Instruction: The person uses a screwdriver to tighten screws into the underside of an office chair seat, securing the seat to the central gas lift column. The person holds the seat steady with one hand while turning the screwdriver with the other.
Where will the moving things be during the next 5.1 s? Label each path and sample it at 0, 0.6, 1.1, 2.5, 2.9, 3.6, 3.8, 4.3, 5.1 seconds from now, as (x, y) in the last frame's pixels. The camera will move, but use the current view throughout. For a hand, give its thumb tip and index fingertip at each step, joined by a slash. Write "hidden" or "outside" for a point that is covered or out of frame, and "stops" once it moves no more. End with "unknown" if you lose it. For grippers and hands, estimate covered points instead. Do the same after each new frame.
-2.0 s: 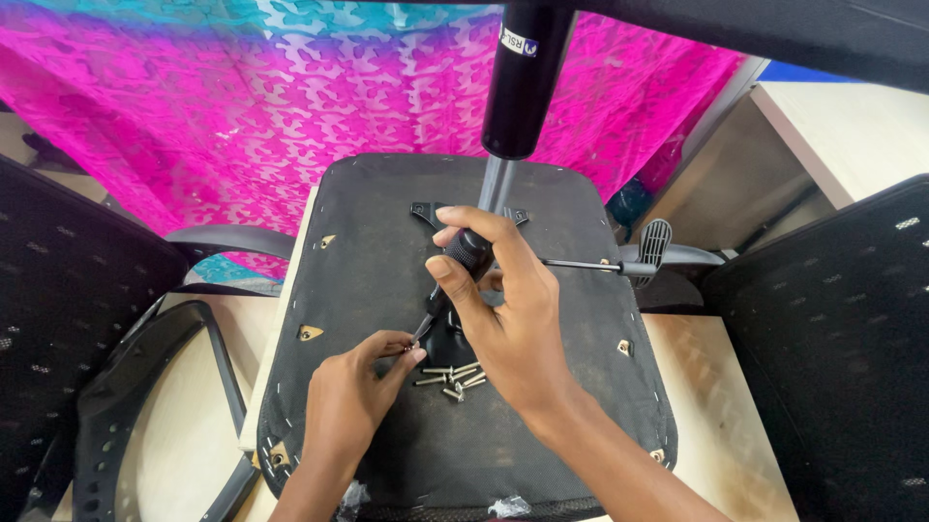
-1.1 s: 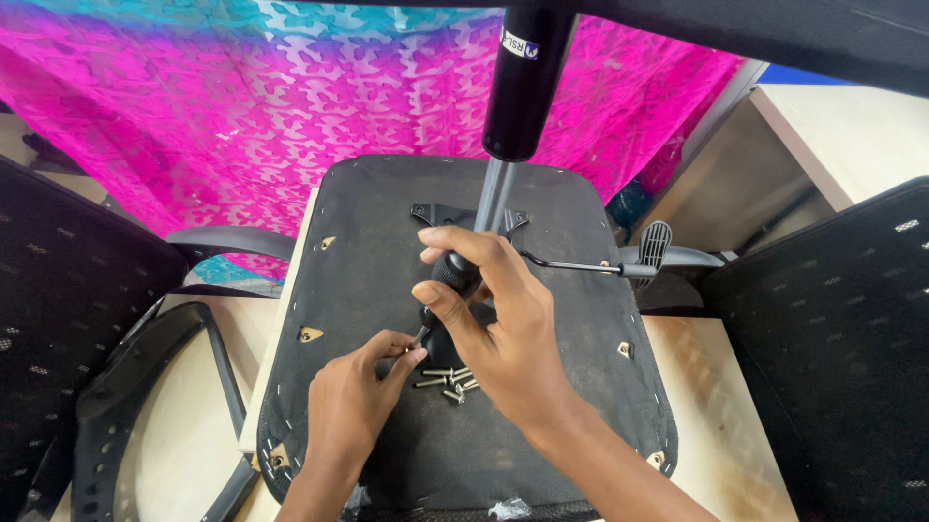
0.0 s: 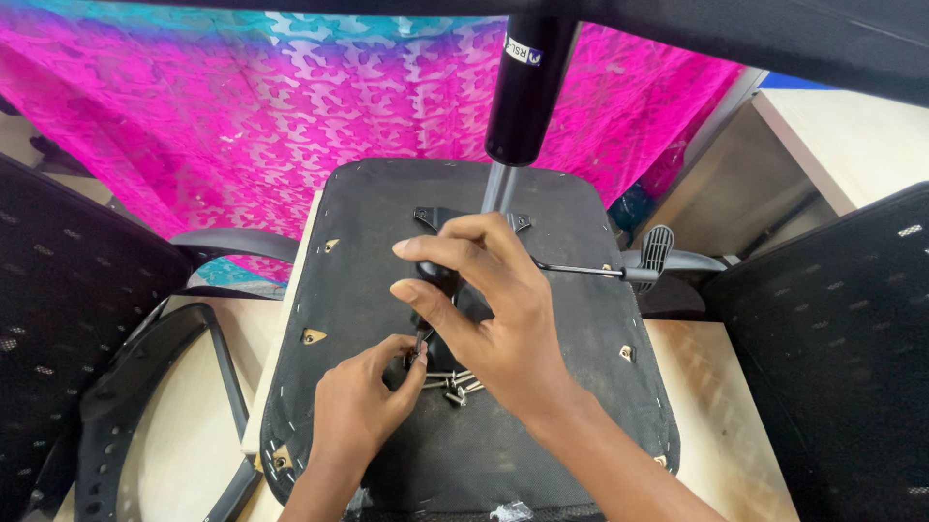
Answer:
black-handled screwdriver: (434, 284) (424, 281) (412, 283) (405, 282) (421, 284) (404, 280) (404, 284) (399, 274) (403, 277)
right hand: (402, 289)/(406, 244) (396, 288)/(398, 243) (419, 282)/(394, 226) (372, 289)/(369, 239) (386, 290)/(391, 237) (384, 287)/(373, 229) (369, 294)/(378, 239) (408, 284)/(392, 225) (384, 286)/(381, 239)

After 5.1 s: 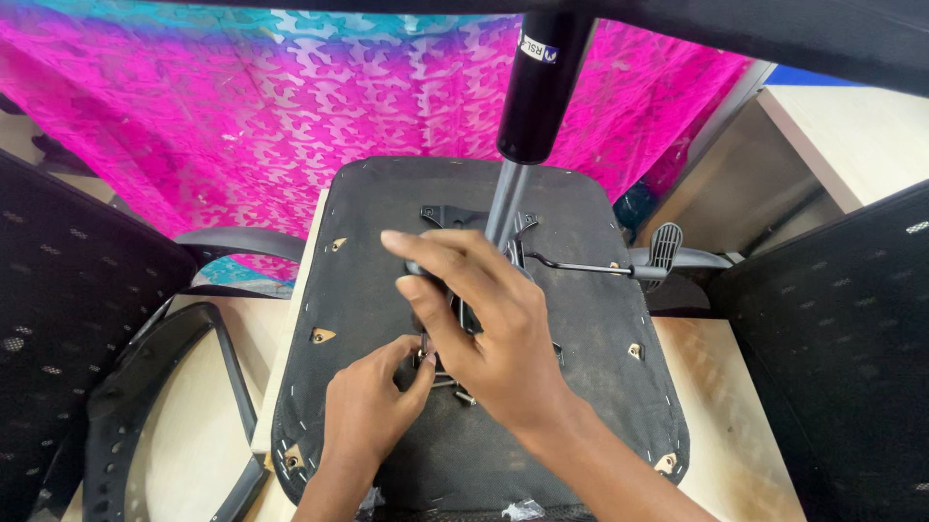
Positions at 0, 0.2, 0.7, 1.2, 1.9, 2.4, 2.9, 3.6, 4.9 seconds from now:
right hand: (399, 288)/(396, 241) (422, 282)/(406, 226) (402, 293)/(408, 239) (420, 279)/(402, 224) (393, 287)/(395, 240) (420, 280)/(407, 220) (388, 298)/(396, 244) (388, 304)/(392, 236) (388, 298)/(389, 243)

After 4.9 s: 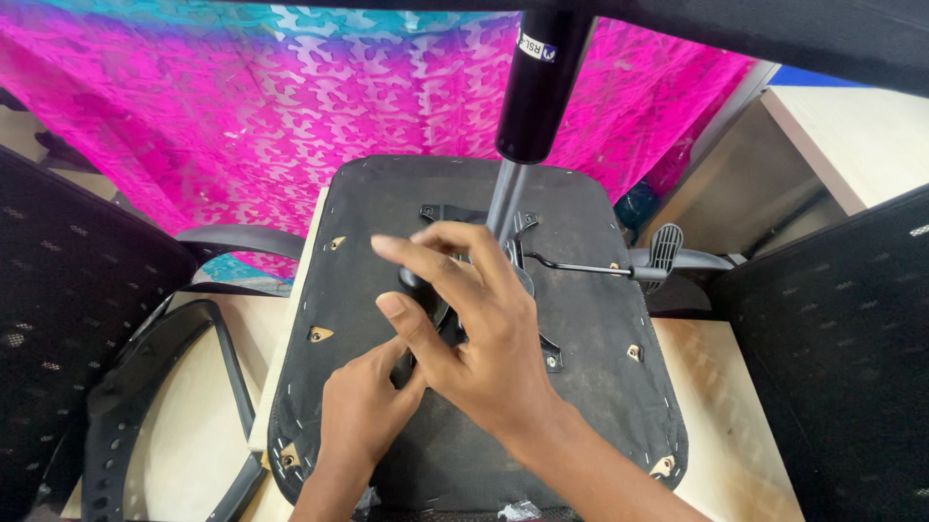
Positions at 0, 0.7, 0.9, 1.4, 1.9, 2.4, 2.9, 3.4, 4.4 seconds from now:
left hand: (429, 364)/(416, 343) (428, 367)/(415, 344) (428, 365)/(411, 334) (431, 314)/(407, 276) (444, 326)/(402, 277) (432, 330)/(414, 293) (431, 326)/(391, 280) (434, 331)/(397, 293) (423, 328)/(394, 285)
right hand: (387, 300)/(388, 245) (386, 303)/(383, 253) (383, 295)/(375, 250) (417, 281)/(399, 233) (394, 281)/(390, 237) (402, 285)/(396, 239) (406, 287)/(388, 231) (387, 294)/(387, 255) (415, 291)/(397, 247)

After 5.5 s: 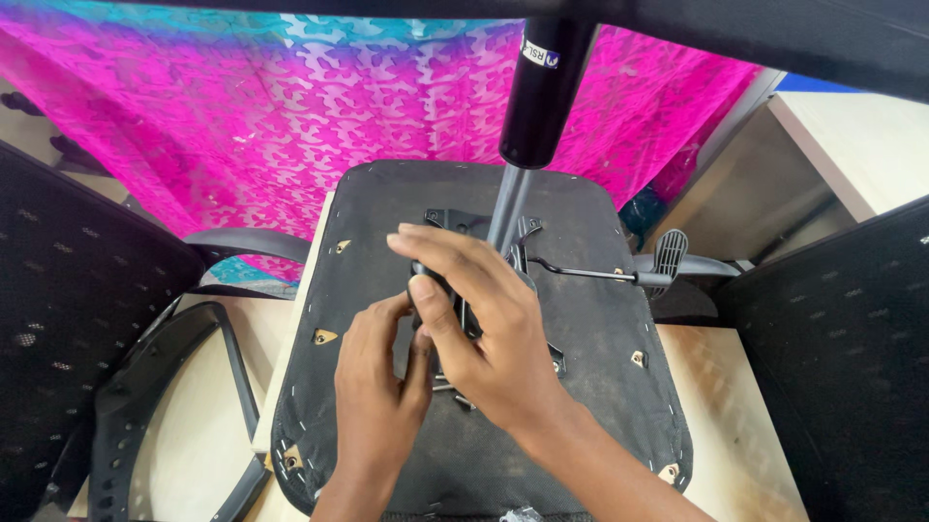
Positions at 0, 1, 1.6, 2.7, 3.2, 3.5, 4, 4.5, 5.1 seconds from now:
black-handled screwdriver: (421, 278) (424, 291) (399, 287) (402, 283) (422, 296) (418, 290) (417, 284) (405, 283) (413, 281)
left hand: (430, 326)/(413, 291) (433, 333)/(395, 293) (431, 334)/(381, 272) (430, 334)/(385, 281) (431, 337)/(403, 295) (428, 333)/(388, 285) (425, 334)/(398, 286) (431, 333)/(387, 278) (426, 331)/(404, 290)
right hand: (412, 279)/(397, 237) (390, 299)/(393, 255) (401, 287)/(387, 243) (403, 293)/(390, 245) (384, 305)/(391, 257) (388, 298)/(388, 256) (401, 291)/(391, 248) (400, 282)/(384, 240) (408, 292)/(393, 242)

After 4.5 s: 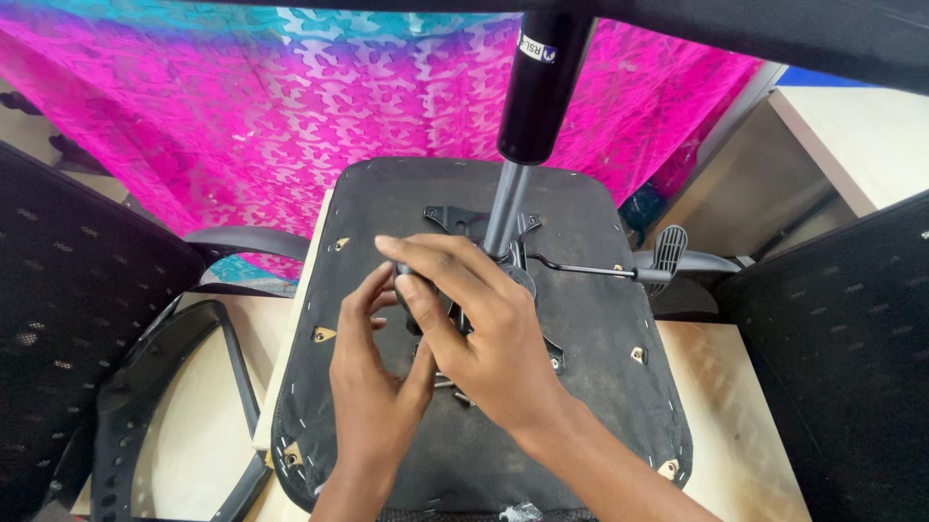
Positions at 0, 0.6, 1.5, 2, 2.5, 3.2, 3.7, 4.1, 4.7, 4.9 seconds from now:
black-handled screwdriver: (405, 281) (412, 280) (416, 291) (417, 292) (401, 289) (412, 292) (396, 296) (398, 289) (410, 301) (407, 285)
left hand: (431, 332)/(387, 277) (426, 330)/(404, 289) (426, 336)/(395, 289) (422, 331)/(393, 291) (424, 329)/(396, 287) (424, 339)/(399, 305) (421, 337)/(396, 303) (415, 333)/(394, 297) (418, 338)/(392, 309) (422, 336)/(399, 300)
right hand: (400, 281)/(383, 239) (408, 291)/(392, 241) (388, 298)/(381, 255) (389, 300)/(385, 256) (406, 293)/(387, 249) (390, 298)/(379, 253) (403, 301)/(386, 260) (397, 303)/(383, 254) (385, 309)/(379, 275) (398, 297)/(385, 251)

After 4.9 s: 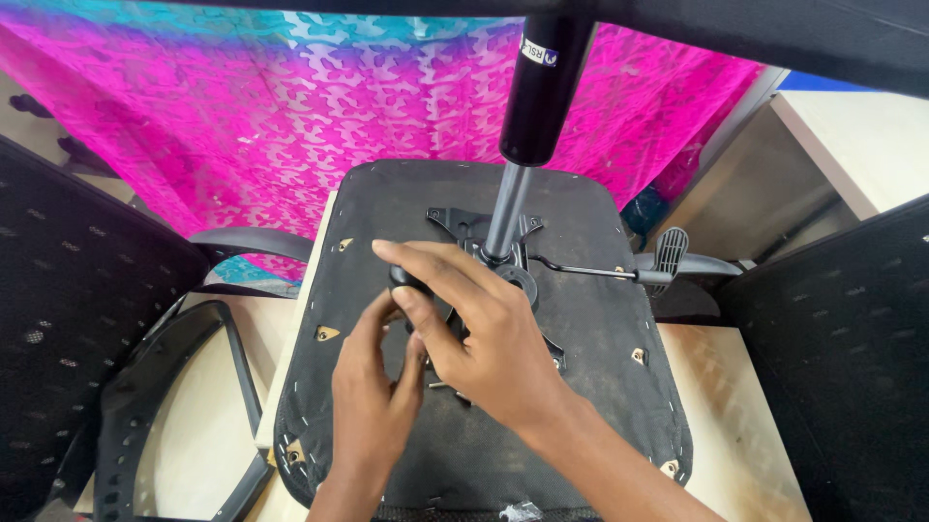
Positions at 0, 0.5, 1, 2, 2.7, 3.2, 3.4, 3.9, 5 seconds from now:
left hand: (422, 335)/(399, 299) (428, 343)/(399, 305) (423, 344)/(403, 313) (426, 337)/(404, 304) (418, 337)/(403, 307) (418, 340)/(399, 309) (416, 342)/(404, 306) (429, 356)/(411, 329) (424, 364)/(411, 354)
right hand: (397, 296)/(384, 250) (385, 306)/(384, 264) (387, 308)/(384, 262) (394, 302)/(380, 257) (400, 300)/(385, 257) (371, 312)/(374, 270) (366, 309)/(382, 264) (392, 315)/(370, 268) (384, 315)/(405, 243)

